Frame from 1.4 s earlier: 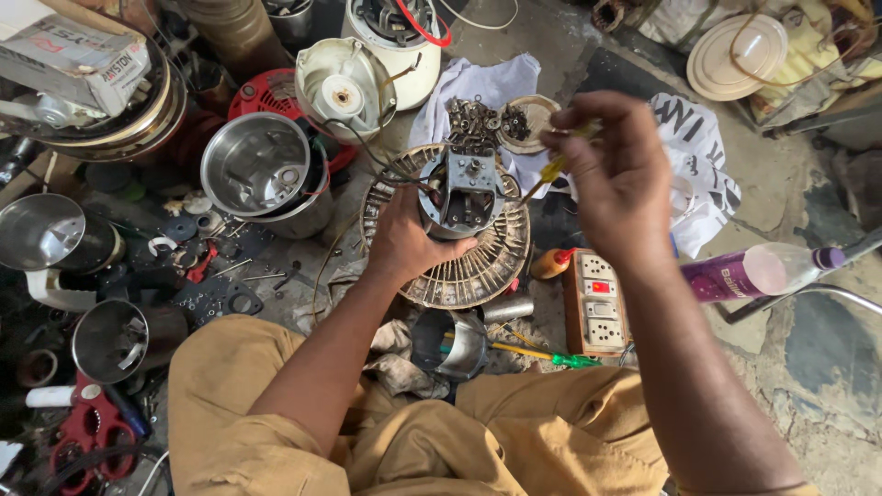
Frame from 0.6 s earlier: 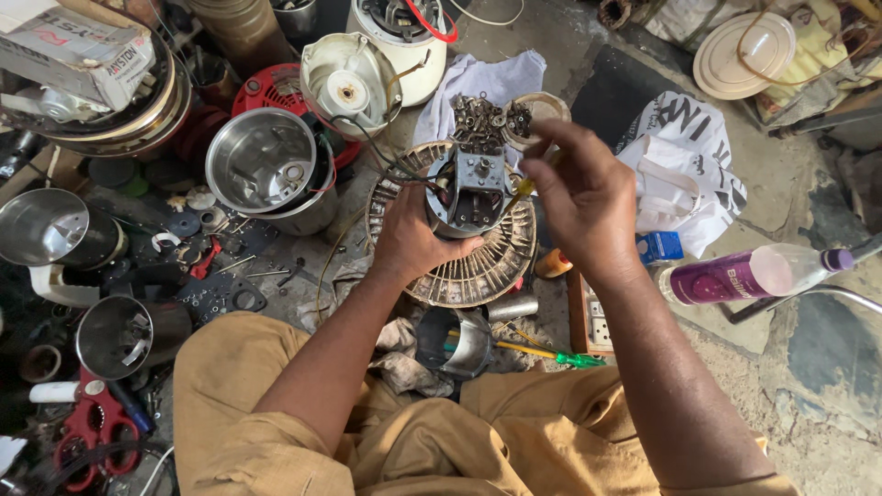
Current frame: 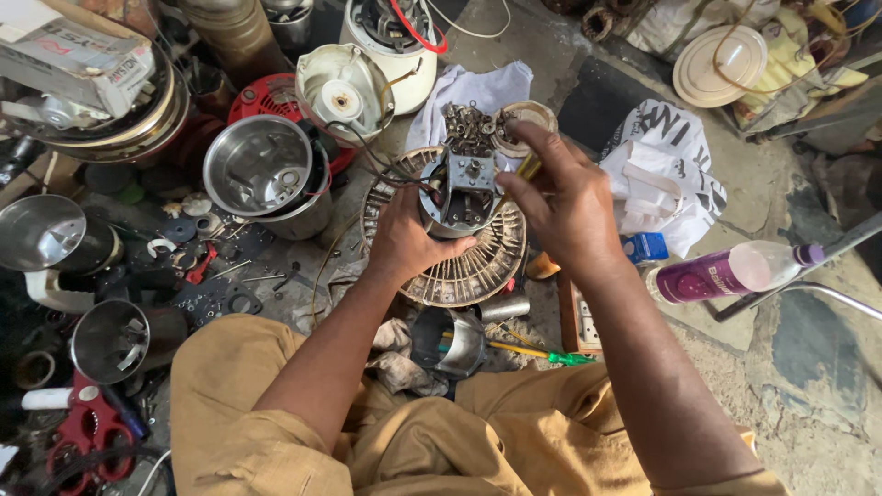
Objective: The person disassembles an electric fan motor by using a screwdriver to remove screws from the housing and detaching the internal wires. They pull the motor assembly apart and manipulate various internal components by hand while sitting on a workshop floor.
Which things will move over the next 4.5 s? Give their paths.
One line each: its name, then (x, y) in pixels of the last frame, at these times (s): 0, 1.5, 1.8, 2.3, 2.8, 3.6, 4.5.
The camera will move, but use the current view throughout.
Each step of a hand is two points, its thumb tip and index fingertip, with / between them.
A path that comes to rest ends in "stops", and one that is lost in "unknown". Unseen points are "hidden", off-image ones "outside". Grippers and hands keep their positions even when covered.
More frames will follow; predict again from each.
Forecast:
yellow-handled screwdriver: (525, 171) (527, 178) (530, 177) (516, 200) (511, 214) hidden (516, 223)
left hand: (472, 242)/(431, 188) (494, 230)/(418, 176) (493, 229)/(416, 178) (496, 225)/(434, 188) (497, 231)/(432, 192) (500, 231)/(436, 195) (499, 232)/(437, 198)
right hand: (507, 181)/(519, 123) (504, 180)/(511, 138) (507, 185)/(521, 158) (532, 198)/(547, 184) (512, 218)/(549, 222) (524, 220)/(546, 201) (541, 224)/(556, 203)

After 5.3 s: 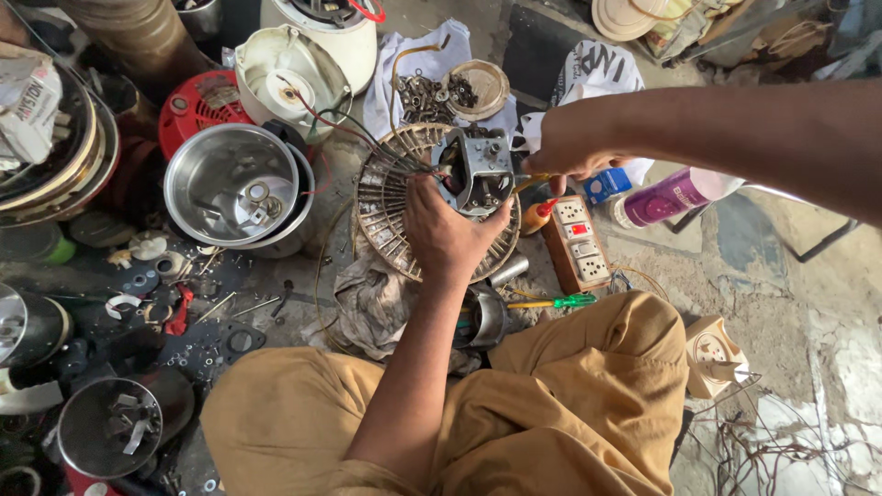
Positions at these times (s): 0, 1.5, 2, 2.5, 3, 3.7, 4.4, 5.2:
yellow-handled screwdriver: (536, 179) (526, 187) (524, 190) (523, 192) (521, 195) (521, 193) (519, 190) (515, 187)
right hand: (521, 177)/(568, 199) (534, 187)/(567, 182) (535, 186)/(568, 181) (536, 190)/(571, 185) (537, 194)/(569, 178) (528, 194)/(569, 197) (538, 185)/(539, 165) (519, 186)/(555, 180)

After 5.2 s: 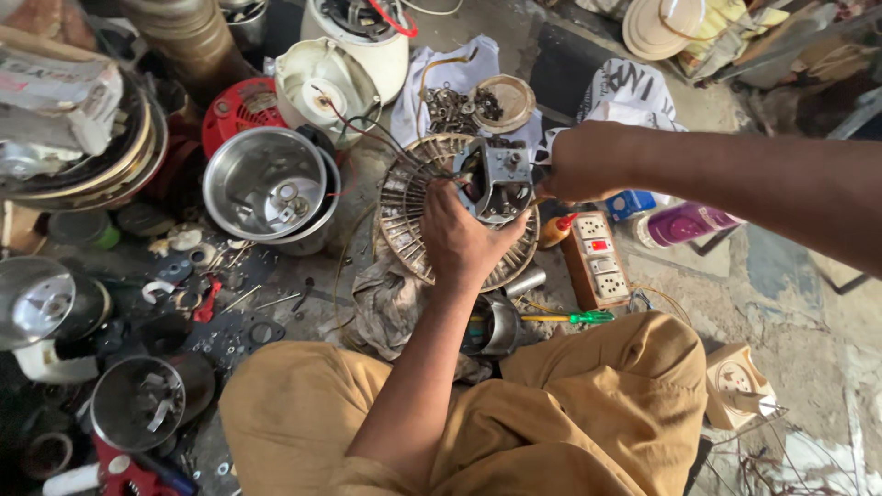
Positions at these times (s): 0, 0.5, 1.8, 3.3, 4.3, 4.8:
metal electric motor with wires: (496, 180) (497, 182) (494, 182) (450, 143) (440, 164) (512, 209)
left hand: (523, 208)/(459, 184) (523, 209)/(454, 179) (520, 216)/(453, 182) (491, 166)/(427, 161) (432, 186)/(435, 178) (506, 240)/(492, 199)
right hand: (543, 197)/(580, 192) (543, 199)/(582, 211) (558, 201)/(573, 210) (549, 292)/(557, 293) (541, 281)/(538, 250) (580, 250)/(547, 211)

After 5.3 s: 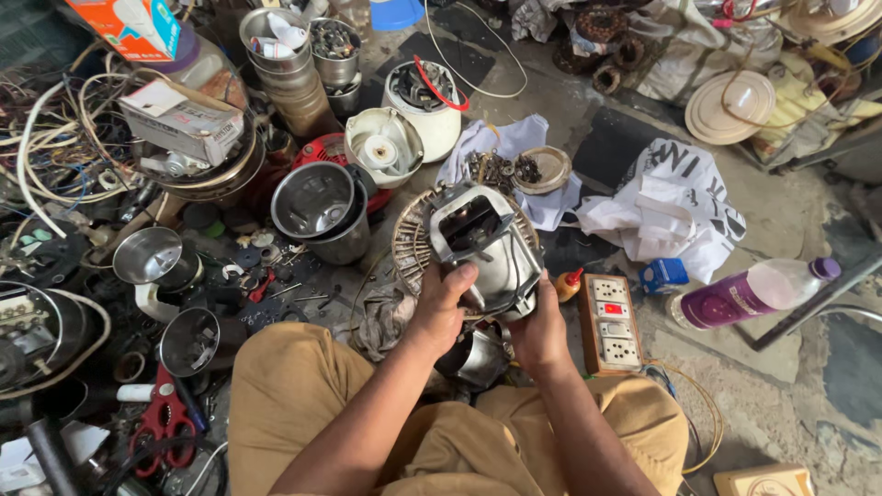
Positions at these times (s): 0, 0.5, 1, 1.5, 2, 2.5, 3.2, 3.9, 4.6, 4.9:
metal electric motor with wires: (482, 248) (483, 226) (470, 232) (471, 232) (473, 233) (469, 232) (461, 242) (476, 235) (473, 232) (475, 224)
solid metal cylinder: (514, 341) (514, 341) (533, 330) (571, 191) (514, 201) (525, 239) (436, 223) (491, 165) (568, 326) (534, 351)
left hand: (468, 270)/(472, 237) (493, 259)/(466, 214) (488, 267)/(443, 214) (484, 271)/(442, 211) (486, 273)/(441, 218) (481, 272)/(438, 217) (487, 273)/(441, 222) (485, 275)/(443, 219) (487, 270)/(441, 216) (499, 256)/(446, 210)
right hand: (544, 270)/(511, 254) (526, 343)/(531, 336) (512, 325)/(547, 332) (552, 215)/(606, 171) (512, 219)/(540, 162) (507, 251)/(537, 198) (453, 246)/(449, 187) (518, 184)/(503, 144) (560, 349)/(585, 326) (534, 359)/(547, 343)

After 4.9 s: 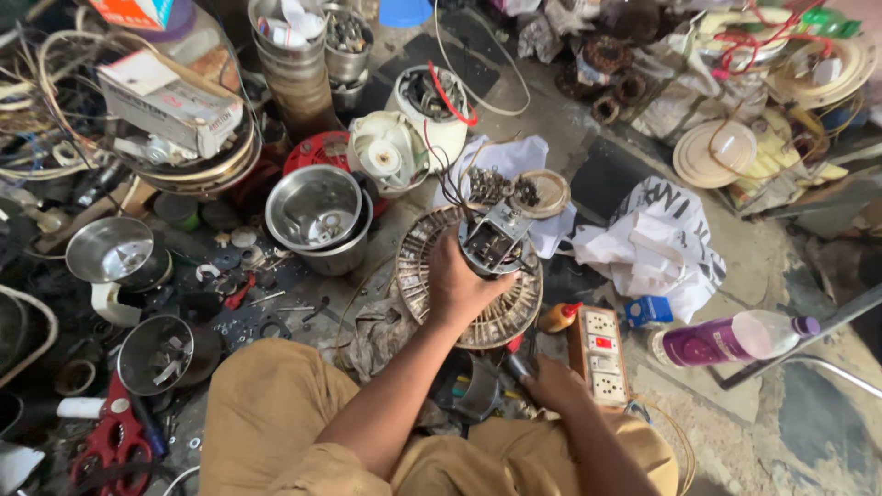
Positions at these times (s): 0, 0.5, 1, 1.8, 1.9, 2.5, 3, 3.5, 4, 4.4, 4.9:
metal electric motor with wires: (495, 240) (550, 245) (556, 270) (544, 292) (542, 290) (528, 278) (507, 263) (504, 248) (493, 222) (523, 242) (491, 237)
solid metal cylinder: (522, 368) hidden hidden hidden hidden hidden hidden (539, 383) stops
left hand: (515, 275)/(466, 221) (560, 288)/(528, 207) (534, 293)/(525, 235) (538, 315)/(514, 240) (535, 313)/(511, 238) (514, 292)/(482, 228) (494, 279)/(468, 218) (474, 246)/(474, 218) (493, 251)/(448, 206) (518, 282)/(473, 226) (491, 277)/(459, 212)
right hand: (523, 377)/(535, 361) (544, 304)/(526, 285) (572, 311)/(556, 326) (589, 303)/(548, 275) (593, 309)/(554, 276) (550, 332)/(541, 317) (548, 308)/(521, 318) (534, 305)/(528, 301) (604, 436)/(585, 374) (665, 360)/(652, 306) (655, 441)/(653, 390)

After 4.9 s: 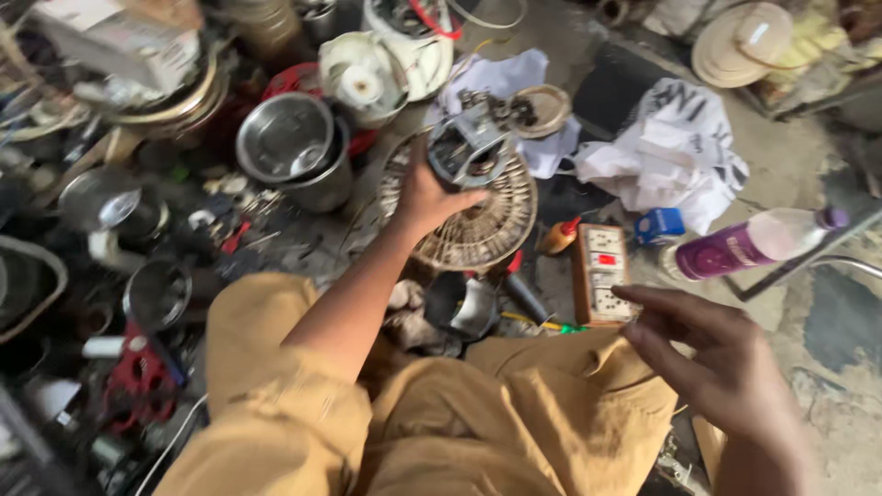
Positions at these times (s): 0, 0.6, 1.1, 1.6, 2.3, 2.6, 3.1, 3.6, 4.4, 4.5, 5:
dirty beige rag: (411, 317) (400, 303) (435, 300) (359, 241) (364, 233) stops
large green-handled screwdriver: hidden hidden hidden (431, 332) (436, 325) (438, 323) (463, 268) (536, 144) (513, 130) stops
dark cylindrical metal housing: (460, 306) (460, 306) (460, 306) (460, 306) (467, 299) (472, 296) (455, 323) stops
left hand: (481, 196)/(441, 130) (393, 283)/(385, 259) (427, 301)/(427, 284) (371, 279)/(357, 230) (427, 328)/(423, 316) (421, 293)/(416, 290) (402, 268)/(425, 248) (483, 206)/(430, 128) (491, 201)/(449, 138) stops
right hand: (633, 336)/(633, 289) (508, 285)/(462, 270) (435, 321)/(448, 320) (570, 282)/(574, 271) (468, 317)/(490, 259) (483, 302)/(504, 263) (479, 280)/(496, 245) (554, 143)/(582, 86) (524, 124)/(547, 67) (529, 126)/(550, 69) (535, 133)/(540, 108)

